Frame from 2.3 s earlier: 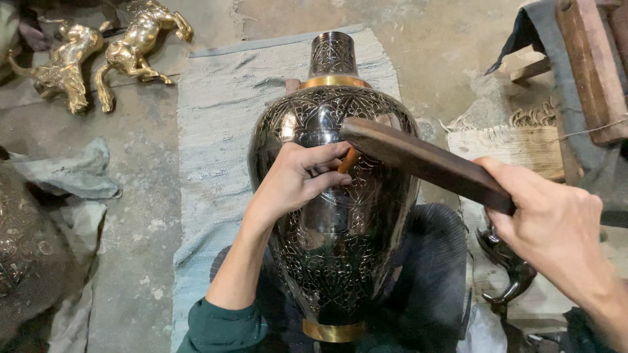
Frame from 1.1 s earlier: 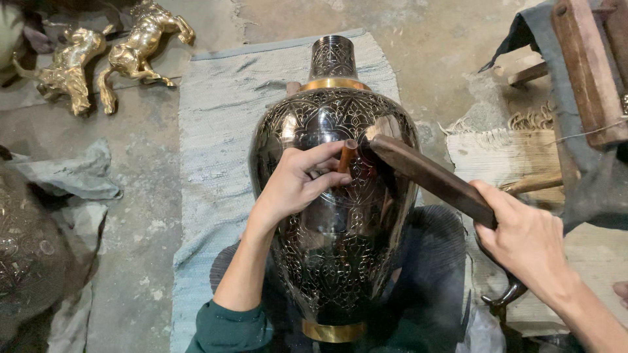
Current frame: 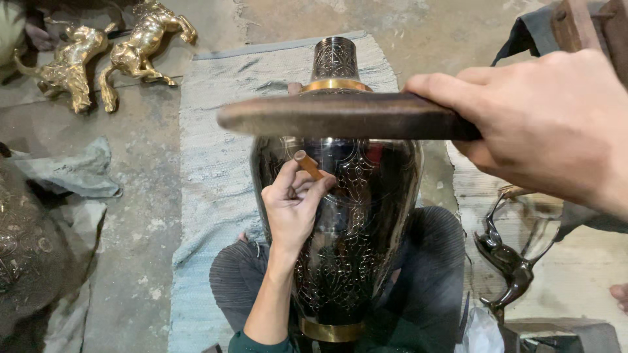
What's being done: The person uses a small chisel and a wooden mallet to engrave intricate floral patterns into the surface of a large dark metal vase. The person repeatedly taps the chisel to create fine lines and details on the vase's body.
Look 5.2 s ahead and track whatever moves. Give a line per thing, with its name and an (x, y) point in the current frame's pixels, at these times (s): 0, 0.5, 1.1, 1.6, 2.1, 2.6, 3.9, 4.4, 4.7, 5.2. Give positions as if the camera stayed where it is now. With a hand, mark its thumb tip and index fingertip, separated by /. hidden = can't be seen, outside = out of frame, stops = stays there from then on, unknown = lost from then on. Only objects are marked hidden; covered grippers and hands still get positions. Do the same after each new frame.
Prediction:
small orange-handled chisel: (310, 167) (311, 158) (324, 159) (358, 166) (375, 180) (379, 191) (340, 156) (326, 167) (338, 166) (372, 184)
flat dark wooden mallet: (351, 116) (415, 109) (399, 108) (468, 142) (458, 207) (495, 215) (459, 192) (436, 154) (427, 133) (451, 207)
left hand: (327, 177)/(318, 162) (326, 170)/(313, 148) (335, 175)/(327, 149) (354, 183)/(360, 155) (365, 197)/(381, 168) (361, 205)/(384, 183) (344, 170)/(345, 134) (340, 180)/(325, 151) (345, 182)/(338, 147) (366, 201)/(380, 169)
right hand: (449, 129)/(415, 78) (490, 141)/(470, 99) (488, 144)/(463, 99) (500, 198)/(503, 153) (484, 242)/(496, 212) (474, 247)/(493, 226) (485, 236)/(495, 197) (504, 188)/(488, 145) (492, 167)/(481, 128) (493, 246)/(493, 213)

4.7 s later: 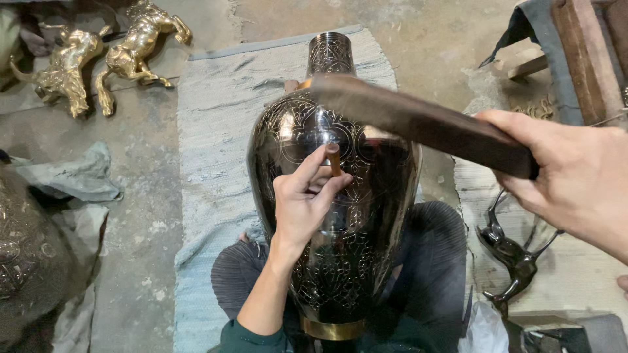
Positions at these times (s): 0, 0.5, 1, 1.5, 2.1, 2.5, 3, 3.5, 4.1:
small orange-handled chisel: (335, 162) (369, 179) (371, 173) (379, 183) (345, 164) (324, 166) (316, 163) (323, 166) (321, 169)
flat dark wooden mallet: (424, 125) (451, 199) (445, 222) (480, 212) (436, 164) (393, 116) (420, 130) (414, 134) (429, 132)
left hand: (342, 178)/(333, 143) (363, 196)/(377, 163) (361, 190)/(381, 157) (363, 199)/(388, 172) (346, 176)/(347, 148) (335, 179)/(318, 150) (336, 172)/(316, 144) (333, 173)/(322, 152) (336, 180)/(319, 153)
right hand: (491, 157)/(479, 117) (496, 237)/(494, 204) (461, 261)/(471, 228) (467, 241)/(490, 217) (508, 194)/(490, 154) (478, 146)/(455, 86) (515, 145)/(478, 103) (511, 143)/(469, 94) (518, 157)/(485, 102)

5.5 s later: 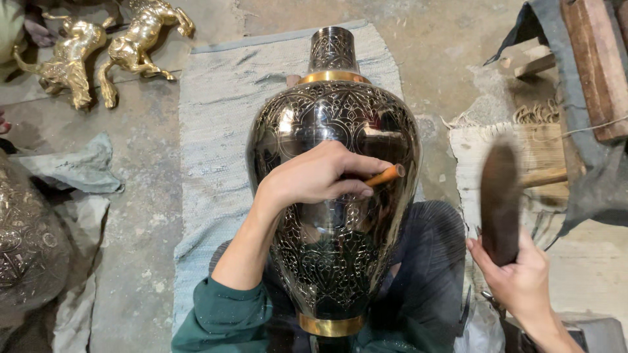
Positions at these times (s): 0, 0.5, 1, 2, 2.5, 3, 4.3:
small orange-handled chisel: (384, 176) (372, 168) (328, 167) (317, 174) (321, 183) hidden (375, 143)
flat dark wooden mallet: (500, 202) (458, 173) (425, 140) (413, 120) (391, 152) (387, 155) (435, 198)
left hand: (367, 193)/(393, 166) (367, 184)/(378, 155) (340, 175)/(325, 151) (336, 175)/(324, 166) (338, 179)/(328, 176) (338, 181)/(326, 182) (376, 165)/(381, 123)
right hand: (472, 238)/(488, 226) (507, 212)/(497, 174) (522, 160)/(489, 106) (514, 141)/(480, 87) (481, 140)/(460, 108) (478, 141)/(444, 104) (446, 238)/(458, 208)

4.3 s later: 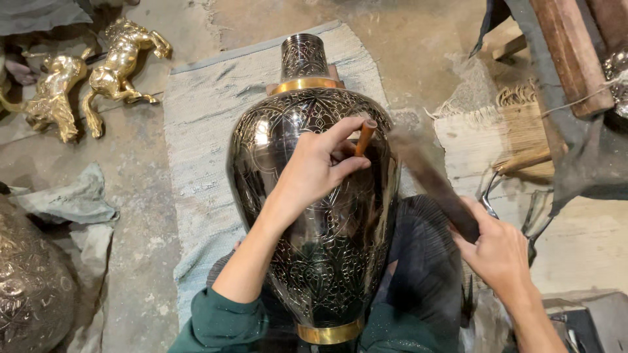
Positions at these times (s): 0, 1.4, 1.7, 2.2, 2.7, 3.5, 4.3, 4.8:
small orange-handled chisel: (364, 139) (388, 178) (386, 171) (386, 180) (360, 158) (339, 146) (342, 148) (341, 141)
flat dark wooden mallet: (436, 186) (432, 239) (410, 230) (434, 222) (476, 151) (418, 165) (444, 103) (471, 158)
left hand: (368, 161)/(367, 118) (376, 190)/(403, 171) (372, 188)/(401, 161) (369, 190)/(395, 172) (356, 177)/(364, 142) (346, 166)/(340, 127) (344, 170)/(344, 128) (345, 164)/(345, 123)
right hand: (450, 226)/(460, 195) (427, 273)/(446, 251) (418, 270)/(434, 245) (430, 258)/(452, 238) (475, 209)/(484, 170) (472, 208)/(460, 163) (475, 165)/(474, 125) (463, 218)/(481, 180)

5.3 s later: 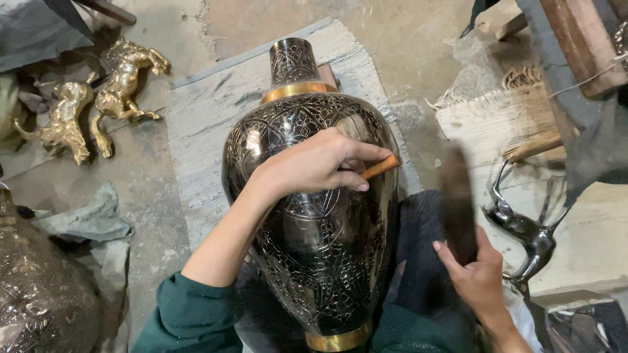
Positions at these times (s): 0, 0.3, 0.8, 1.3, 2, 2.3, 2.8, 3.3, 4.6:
small orange-handled chisel: (379, 169) (388, 183) (358, 153) (363, 159) (362, 164) (360, 159) (367, 164) (391, 194) (372, 161)
flat dark wooden mallet: (458, 204) (451, 219) (509, 164) (477, 130) (496, 153) (430, 188) (482, 157) (445, 242) (437, 229)
left hand: (367, 189)/(392, 153) (370, 199)/(398, 174) (356, 176)/(360, 133) (359, 178)/(365, 143) (358, 184)/(364, 152) (359, 179)/(365, 143) (364, 183)/(370, 151) (375, 208)/(404, 184) (365, 182)/(374, 149)
right hand: (440, 242)/(453, 227) (449, 245)/(467, 224) (487, 212)/(504, 204) (486, 193)/(496, 148) (498, 214)/(508, 174) (468, 223)/(467, 182) (481, 211)/(492, 176) (449, 270)/(465, 252) (436, 261)/(449, 236)

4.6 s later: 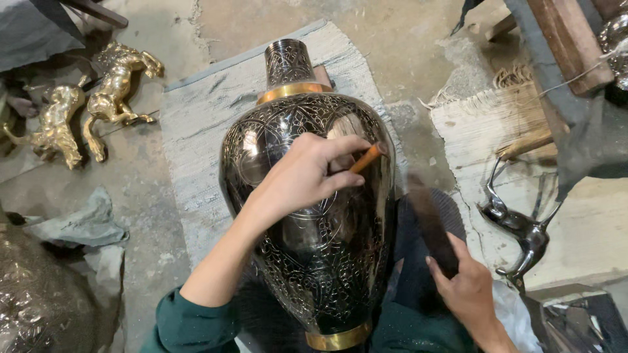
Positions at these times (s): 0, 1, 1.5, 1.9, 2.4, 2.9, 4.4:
small orange-handled chisel: (365, 160) (374, 175) (379, 191) (376, 177) (368, 173) (336, 172) (360, 170)
flat dark wooden mallet: (432, 227) (468, 198) (436, 224) (420, 218) (444, 187) (428, 135) (430, 194)
left hand: (359, 181)/(367, 148) (364, 196)/(376, 162) (363, 208)/(385, 182) (362, 197)/(382, 165) (361, 192)/(371, 162) (342, 189)/(333, 160) (360, 191)/(365, 154)
right hand: (431, 260)/(444, 235) (462, 245)/(474, 206) (444, 257)/(461, 229) (441, 255)/(448, 220) (465, 228)/(475, 193) (490, 182)/(469, 135) (466, 235)/(461, 195)

